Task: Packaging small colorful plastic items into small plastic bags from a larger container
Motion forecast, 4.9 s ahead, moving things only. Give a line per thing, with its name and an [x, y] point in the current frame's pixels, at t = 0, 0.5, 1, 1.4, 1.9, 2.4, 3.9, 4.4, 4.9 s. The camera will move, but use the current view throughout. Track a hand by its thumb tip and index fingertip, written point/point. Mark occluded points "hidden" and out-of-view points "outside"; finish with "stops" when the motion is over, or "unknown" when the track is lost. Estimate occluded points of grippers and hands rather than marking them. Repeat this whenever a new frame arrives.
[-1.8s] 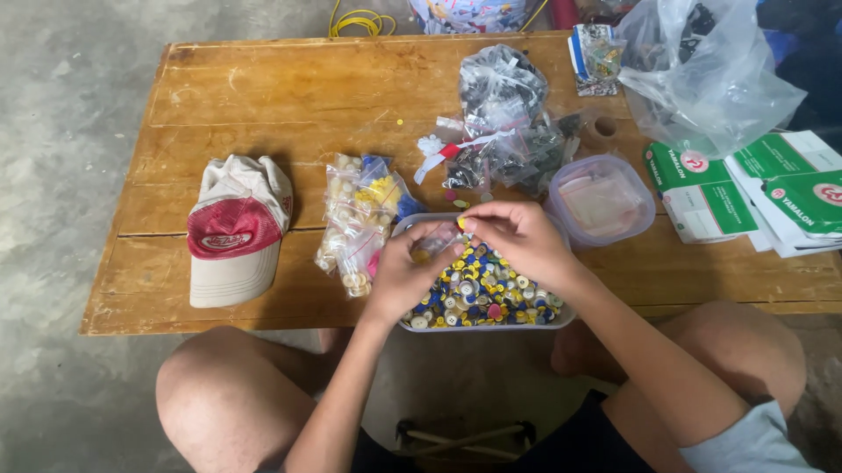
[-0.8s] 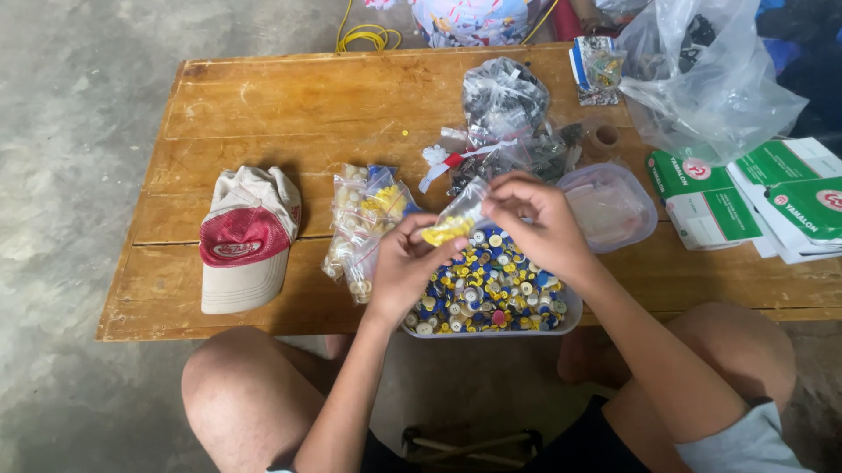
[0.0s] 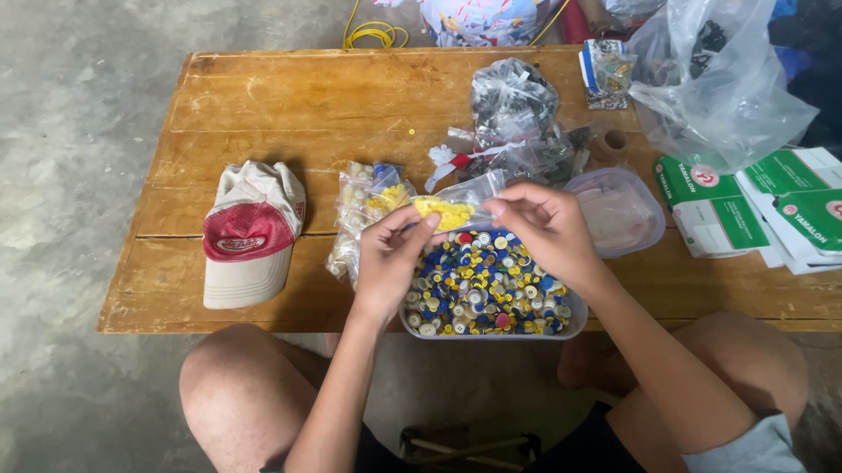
small clear zip bag of yellow buttons: [459, 205] [467, 207] [458, 210] [463, 237] [411, 244] [423, 240] [407, 241] [449, 260] [455, 261]
left hand: [438, 220]/[440, 204] [446, 219]/[447, 205] [440, 229]/[438, 220] [487, 262]/[469, 202] [388, 204]/[433, 231] [405, 206]/[436, 204] [377, 203]/[419, 201] [466, 268]/[458, 257] [464, 276]/[453, 254]
right hand: [494, 206]/[484, 208] [484, 220]/[472, 211] [478, 222]/[472, 213] [467, 234]/[460, 234] [483, 288]/[513, 258] [457, 282]/[470, 255] [479, 277]/[469, 265] [483, 280]/[472, 263] [477, 267]/[476, 262]

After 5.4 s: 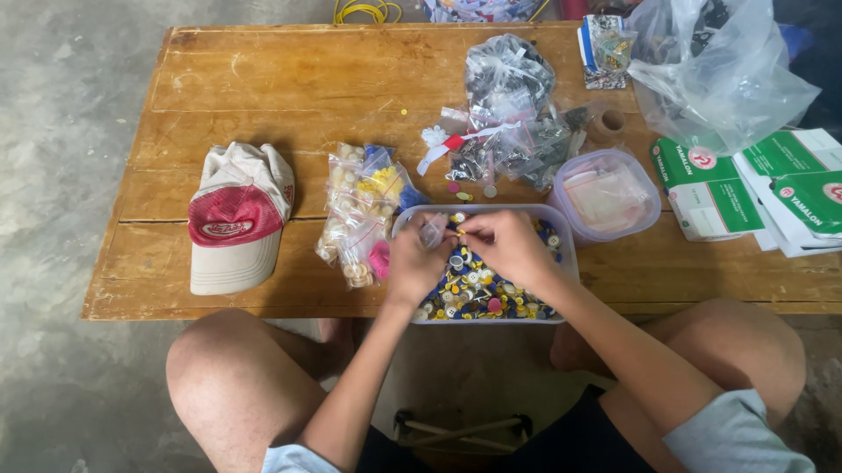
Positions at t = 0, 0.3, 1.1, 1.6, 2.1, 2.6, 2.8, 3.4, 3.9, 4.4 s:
small clear zip bag of yellow buttons: [430, 233] [419, 230] [415, 226] [418, 223] [421, 225] [436, 236] [440, 235] [450, 243] [439, 250] [429, 244]
small yellow button: [459, 233] [461, 228] [464, 215] [461, 219] [464, 211] [456, 227] hidden hidden hidden hidden
left hand: [455, 243]/[449, 226] [451, 236]/[441, 218] [452, 224]/[440, 208] [453, 218]/[439, 203] [449, 224]/[445, 211] [472, 239]/[466, 232] [475, 241]/[467, 236] [488, 250]/[482, 241] [444, 265]/[433, 253] [443, 229]/[450, 244]
right hand: [464, 238]/[455, 231] [466, 231]/[455, 222] [469, 227]/[462, 210] [462, 231]/[453, 213] [469, 219]/[463, 205] [465, 224]/[449, 214] [474, 219]/[452, 204] [471, 228]/[462, 208] [510, 268]/[512, 244] [484, 250]/[473, 238]

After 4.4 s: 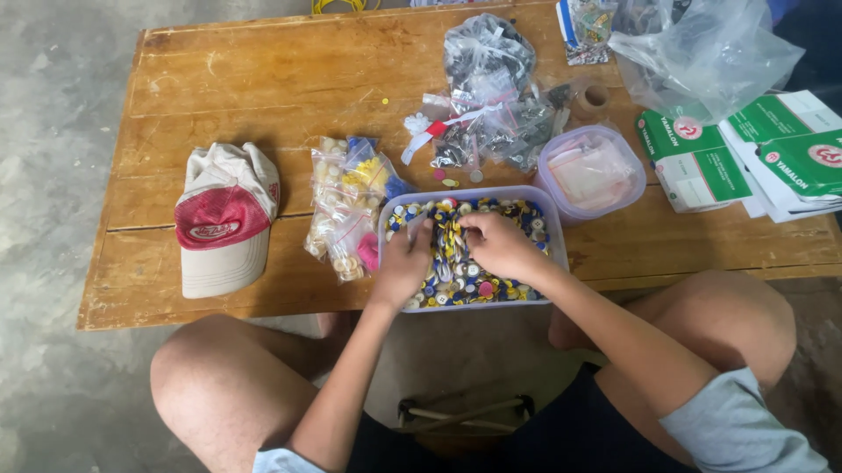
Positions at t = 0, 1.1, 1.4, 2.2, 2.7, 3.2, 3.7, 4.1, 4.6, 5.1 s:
small clear zip bag of yellow buttons: [417, 230] [411, 234] [409, 234] [416, 238] [415, 236] [412, 236] [412, 231] [413, 231] [412, 235] [431, 243]
small yellow button: hidden hidden hidden [452, 218] [450, 213] [445, 226] [441, 238] stops
left hand: [429, 214]/[438, 229] [442, 216]/[445, 205] [438, 214]/[441, 203] [439, 220]/[448, 212] [446, 219]/[451, 210] [436, 214]/[445, 202] [417, 212]/[434, 198] [415, 213]/[432, 200] [427, 208]/[443, 200] [457, 246]/[457, 240]
right hand: [473, 232]/[462, 222] [468, 228]/[450, 205] [460, 226]/[440, 204] [457, 222]/[447, 210] [461, 214]/[448, 206] [451, 227]/[436, 221] [454, 240]/[444, 235] [453, 240]/[447, 237] [455, 238]/[449, 233] [449, 228]/[437, 223]

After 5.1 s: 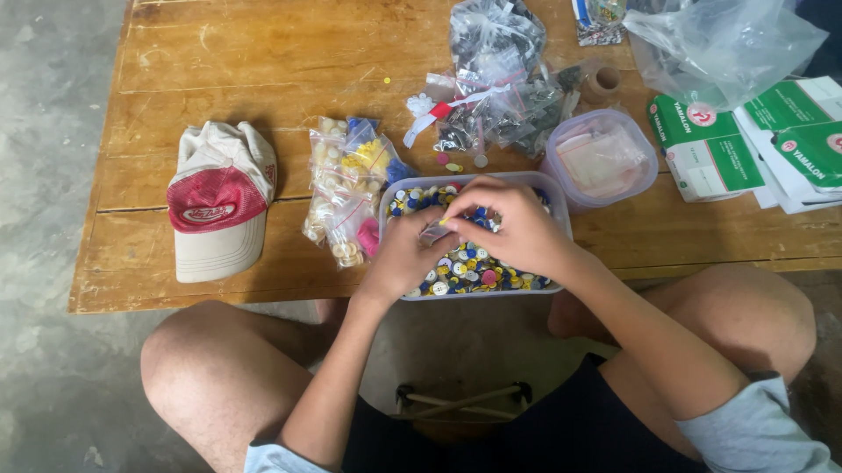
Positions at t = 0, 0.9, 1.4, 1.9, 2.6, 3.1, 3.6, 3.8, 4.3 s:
small clear zip bag of yellow buttons: [433, 233] [420, 221] [424, 227] [446, 234] [448, 238] [453, 244] [450, 243] [442, 236] [419, 223]
pinch of small yellow buttons: hidden hidden hidden hidden hidden hidden hidden [459, 234] [457, 213]
left hand: [460, 236]/[460, 230] [438, 220]/[429, 220] [422, 234]/[425, 224] [444, 239]/[460, 231] [454, 244]/[453, 235] [455, 248]/[454, 239] [454, 247]/[456, 240] [453, 236]/[459, 233] [452, 215]/[454, 208]
right hand: [453, 218]/[441, 213] [472, 251]/[460, 239] [504, 230]/[507, 209] [467, 238]/[471, 229] [481, 232]/[484, 241] [477, 245]/[473, 239] [468, 246]/[468, 241] [461, 239]/[457, 240] [467, 222]/[456, 212]

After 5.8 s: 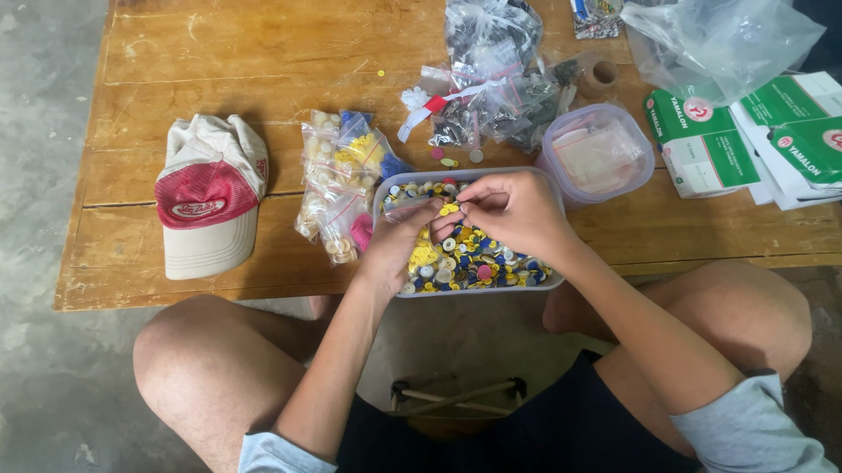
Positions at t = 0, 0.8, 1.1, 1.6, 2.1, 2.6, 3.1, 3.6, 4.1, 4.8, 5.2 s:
small clear zip bag of yellow buttons: [416, 234] [422, 228] [423, 229] [438, 223] [442, 233] [445, 228] [437, 221] [448, 237] [442, 229] [417, 210] [415, 210]
pinch of small yellow buttons: [449, 209] [454, 215] [454, 217] [468, 220] [471, 213] [474, 205] hidden hidden hidden hidden hidden
left hand: [444, 201]/[447, 199] [458, 223]/[453, 203] [460, 224]/[462, 204] [450, 210]/[474, 192] [474, 236]/[455, 218] [478, 244]/[455, 209] [468, 225]/[449, 211] [459, 261]/[460, 212] [439, 256]/[431, 225] [429, 206]/[446, 200] [431, 204]/[447, 201]
right hand: [471, 209]/[460, 200] [461, 213]/[459, 207] [465, 203]/[466, 198] [467, 202]/[451, 203] [485, 210]/[474, 214] [477, 214]/[448, 192] [462, 217]/[437, 198] [491, 213]/[491, 205] [504, 239]/[507, 224] [471, 218]/[466, 205] [471, 217]/[455, 208]

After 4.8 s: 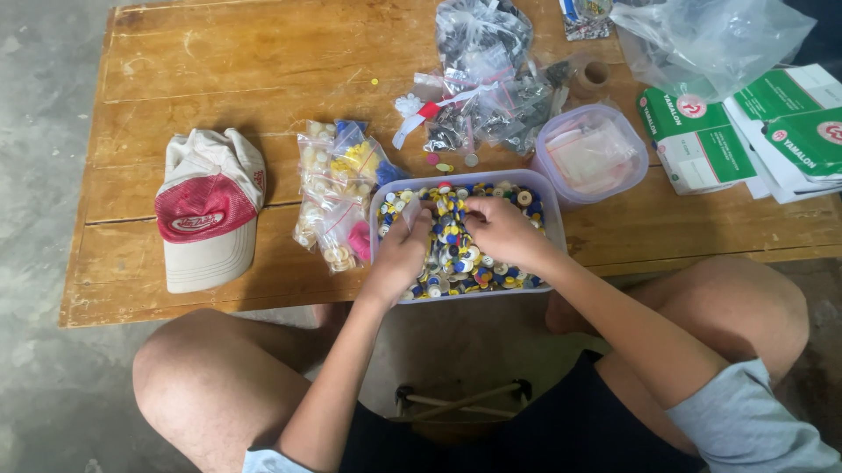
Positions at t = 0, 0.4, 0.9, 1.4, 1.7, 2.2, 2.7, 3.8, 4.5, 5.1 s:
small clear zip bag of yellow buttons: [412, 215] [411, 216] [419, 218] [430, 238] [430, 241] [429, 251] [430, 249] [439, 248] [414, 232] [436, 237]
left hand: [423, 212]/[441, 205] [425, 210]/[442, 206] [430, 214]/[437, 214] [418, 248]/[433, 227] [414, 251]/[434, 234] [410, 255]/[433, 240] [409, 252]/[430, 241] [442, 267]/[447, 243] [428, 221]/[422, 201] [434, 245]/[453, 226]
right hand: [466, 222]/[462, 209] [466, 221]/[450, 212] [468, 218]/[461, 211] [465, 228]/[459, 224] [467, 222]/[463, 222] [458, 228]/[453, 223] [453, 237]/[448, 233] [458, 256]/[455, 255] [452, 223]/[442, 218] [464, 228]/[460, 225]

